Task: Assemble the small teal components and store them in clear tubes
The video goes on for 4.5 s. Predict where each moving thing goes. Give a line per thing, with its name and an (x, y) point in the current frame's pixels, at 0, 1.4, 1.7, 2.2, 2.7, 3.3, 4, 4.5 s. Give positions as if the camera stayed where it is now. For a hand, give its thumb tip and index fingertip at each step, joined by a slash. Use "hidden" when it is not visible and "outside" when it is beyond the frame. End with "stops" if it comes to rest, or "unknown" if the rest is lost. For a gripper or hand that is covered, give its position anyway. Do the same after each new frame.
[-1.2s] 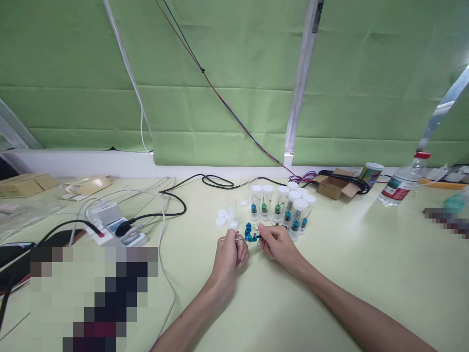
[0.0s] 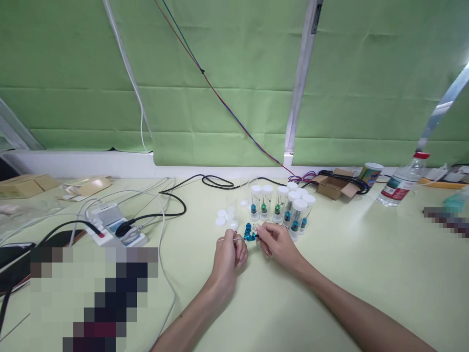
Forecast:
right hand: (257, 226)/(263, 244) (258, 226)/(264, 247) (259, 222)/(263, 248) (254, 232)/(253, 235) (256, 228)/(260, 246) (255, 229)/(254, 232) (257, 226)/(262, 251) (259, 221)/(264, 250)

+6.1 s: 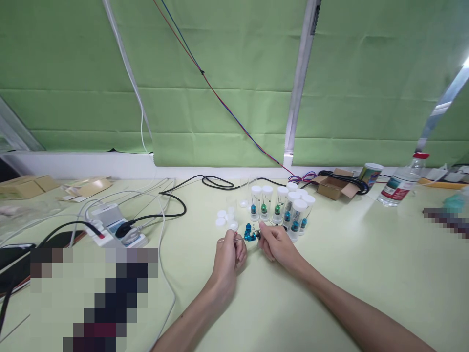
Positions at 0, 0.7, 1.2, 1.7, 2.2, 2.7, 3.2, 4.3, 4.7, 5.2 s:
right hand: (260, 222)/(263, 248) (254, 232)/(257, 243) (258, 224)/(264, 254) (254, 231)/(252, 233) (256, 229)/(261, 246) (260, 222)/(267, 253) (254, 233)/(253, 233) (254, 231)/(253, 235) (256, 226)/(264, 250) (256, 228)/(256, 239)

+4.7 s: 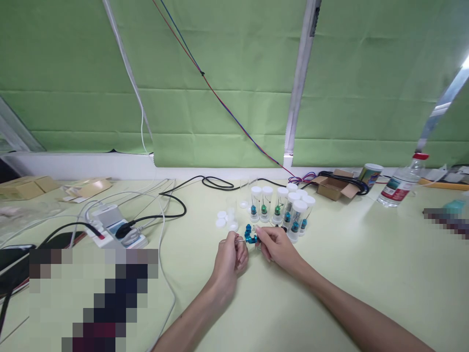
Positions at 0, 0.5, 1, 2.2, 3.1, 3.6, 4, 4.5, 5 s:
right hand: (256, 227)/(264, 250) (256, 228)/(256, 240) (253, 235)/(254, 245) (256, 228)/(262, 248) (255, 231)/(262, 249) (253, 235)/(250, 235) (256, 230)/(265, 250) (254, 231)/(253, 239) (253, 233)/(264, 249)

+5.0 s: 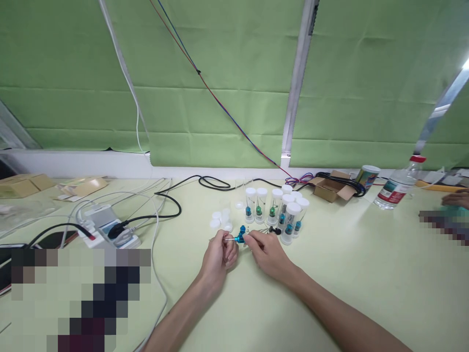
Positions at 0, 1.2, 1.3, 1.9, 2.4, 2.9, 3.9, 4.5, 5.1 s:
teal component with metal wires: (240, 239) (239, 236) (240, 236) (243, 239) (247, 239) (249, 237) (244, 235) (243, 236) (253, 228)
left hand: (231, 232)/(224, 255) (230, 231)/(224, 252) (229, 231)/(223, 253) (236, 233)/(229, 256) (241, 234)/(233, 256) (247, 233)/(246, 249) (243, 232)/(240, 251) (229, 220)/(239, 239) (232, 230)/(236, 214)
right hand: (246, 236)/(257, 252) (244, 241)/(241, 233) (244, 241)/(241, 235) (249, 230)/(250, 253) (252, 225)/(255, 257) (253, 223)/(256, 254) (246, 231)/(250, 241) (241, 239)/(243, 238) (249, 229)/(252, 229)

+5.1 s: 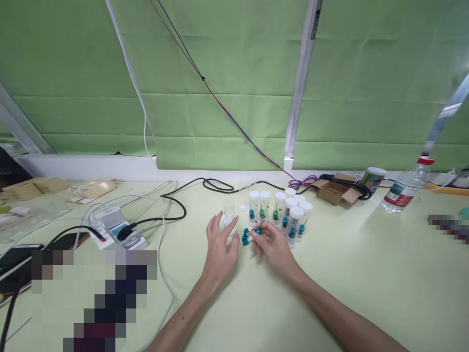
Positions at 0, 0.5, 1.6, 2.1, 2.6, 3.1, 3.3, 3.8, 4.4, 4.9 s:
teal component with metal wires: (256, 231) (255, 231) (250, 234) (255, 228) (256, 229) (248, 234) (247, 234) (243, 235) stops
clear plastic tube: (230, 222) (231, 226) (238, 239) stops
left hand: (236, 233)/(239, 217) (237, 231)/(240, 226) (244, 239)/(251, 232) (240, 234)/(244, 235) (247, 241)/(246, 251) (246, 241)/(245, 252) (246, 240)/(244, 251) (244, 241)/(235, 259) stops
right hand: (252, 232)/(256, 232) (250, 233)/(255, 231) (267, 216)/(259, 226) (273, 218)/(263, 225) (275, 219)/(264, 226) (264, 222)/(260, 230) (263, 222)/(259, 228) (258, 230)/(254, 234) (258, 232)/(254, 235) (256, 232)/(256, 243)

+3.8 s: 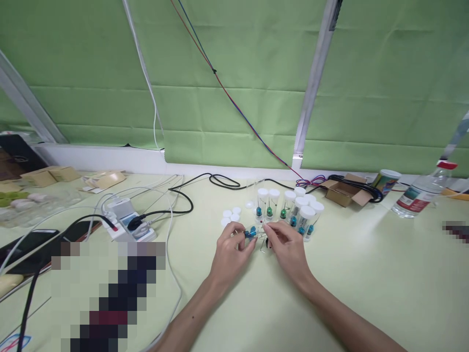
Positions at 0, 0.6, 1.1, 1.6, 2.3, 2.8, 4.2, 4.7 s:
teal component with metal wires: (251, 232) (251, 234) (249, 235) (250, 235) (249, 236) (250, 236) (243, 239) (242, 241)
left hand: (252, 237)/(242, 254) (253, 238)/(241, 254) (252, 236)/(241, 254) (252, 237)/(240, 254) (253, 239)/(241, 256) (254, 240)/(243, 256) (255, 238)/(250, 232) (256, 239)/(252, 234)

